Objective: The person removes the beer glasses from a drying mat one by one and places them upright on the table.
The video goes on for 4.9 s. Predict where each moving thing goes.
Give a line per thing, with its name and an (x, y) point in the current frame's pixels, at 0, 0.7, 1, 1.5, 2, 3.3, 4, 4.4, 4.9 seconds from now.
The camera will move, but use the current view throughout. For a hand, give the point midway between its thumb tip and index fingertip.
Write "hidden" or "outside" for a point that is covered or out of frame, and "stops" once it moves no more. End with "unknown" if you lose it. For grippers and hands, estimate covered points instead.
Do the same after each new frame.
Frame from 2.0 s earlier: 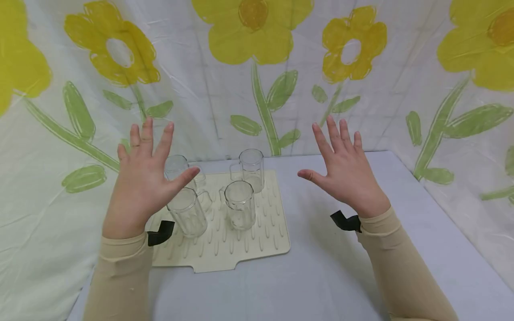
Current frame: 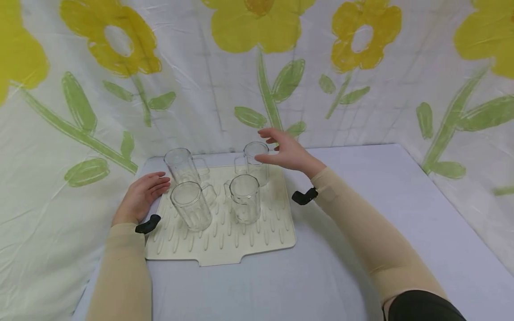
clear glass beer mug: (256, 163) (256, 164) (256, 164) (260, 156) (288, 123) (321, 131) (308, 144) (295, 153) (290, 159)
left hand: (157, 175) (158, 175) (158, 175) (158, 176) (159, 176) (139, 144) (251, 138) (270, 145) (273, 149)
right hand: (254, 145) (248, 154) (248, 155) (253, 148) (291, 121) (332, 141) (322, 153) (309, 163) (302, 172)

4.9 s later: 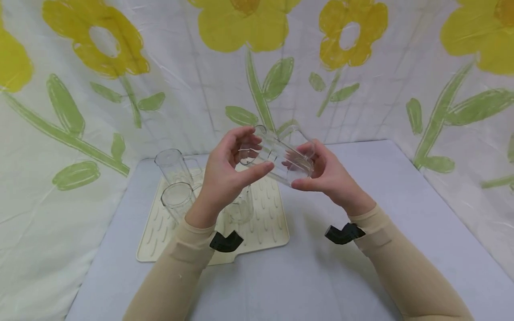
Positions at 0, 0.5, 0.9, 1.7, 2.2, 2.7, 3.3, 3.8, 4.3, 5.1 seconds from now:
clear glass beer mug: (275, 157) (272, 169) (274, 174) (284, 185) (285, 182) (308, 165) (342, 155) (355, 152) (357, 151) (355, 163)
left hand: (260, 148) (273, 158) (276, 163) (289, 177) (284, 171) (186, 142) (115, 148) (143, 169) (147, 174) (149, 175)
right hand: (291, 169) (275, 186) (281, 181) (306, 181) (309, 180) (333, 170) (365, 164) (374, 164) (373, 162) (368, 170)

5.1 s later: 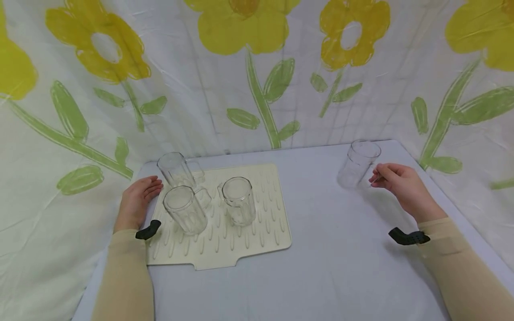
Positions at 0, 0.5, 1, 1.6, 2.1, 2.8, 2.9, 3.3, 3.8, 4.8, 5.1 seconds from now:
clear glass beer mug: (239, 201) (239, 201) (239, 201) (239, 201) (239, 201) (241, 199) (240, 200) (240, 200) (242, 197) (286, 153) (293, 152)
right hand: (372, 171) (368, 174) (366, 175) (357, 146) (270, 168) (238, 201) (237, 202) (236, 204) (238, 203) (278, 161) (286, 159)

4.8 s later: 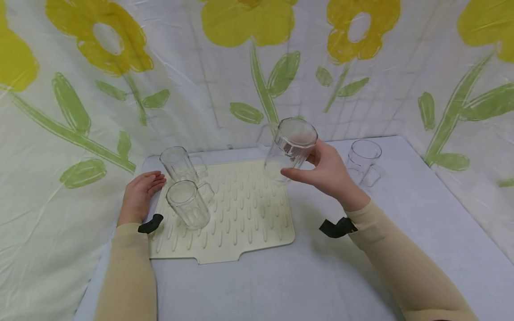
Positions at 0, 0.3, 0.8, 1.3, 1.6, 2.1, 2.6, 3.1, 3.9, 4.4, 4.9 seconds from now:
clear glass beer mug: (290, 149) (297, 148) (301, 146) (302, 147) (301, 150) (296, 157) (284, 166) (284, 166) (263, 179) (252, 189) (255, 196)
left hand: (154, 173) (154, 173) (140, 168) (113, 143) (152, 139) (241, 161) (271, 181) (270, 182) (242, 171) (253, 182) (261, 191)
right hand: (283, 157) (290, 155) (295, 153) (296, 154) (296, 157) (288, 166) (279, 177) (279, 175) (307, 162) (287, 179) (276, 197)

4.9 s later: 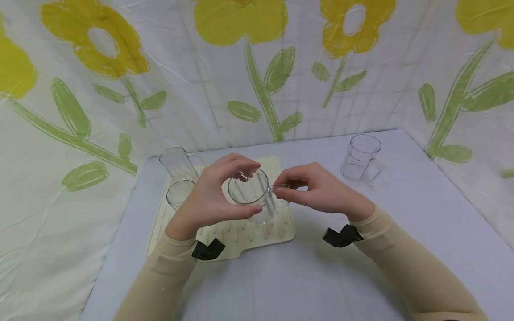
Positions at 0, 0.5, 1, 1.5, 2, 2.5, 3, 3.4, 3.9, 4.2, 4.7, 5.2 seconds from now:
clear glass beer mug: (253, 194) (255, 197) (258, 199) (258, 194) (264, 180) (280, 163) (294, 153) (306, 144) (315, 140) (320, 143) (318, 155) (319, 159)
left hand: (256, 189) (259, 193) (262, 196) (257, 187) (215, 165) (113, 140) (110, 152) (129, 168) (142, 174) stops
right hand: (272, 195) (274, 199) (278, 202) (279, 196) (287, 185) (301, 170) (314, 161) (325, 155) (329, 151) (327, 152) (320, 161) (322, 166)

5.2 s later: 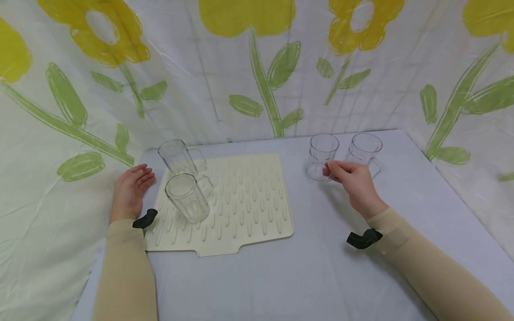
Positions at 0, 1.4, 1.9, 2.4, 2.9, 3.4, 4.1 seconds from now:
clear glass beer mug: (187, 198) (187, 198) (187, 198) (187, 198) (187, 198) (188, 197) (196, 185)
right hand: (324, 164) (334, 153) (267, 151) (211, 173) (183, 188) (184, 192) (193, 182)

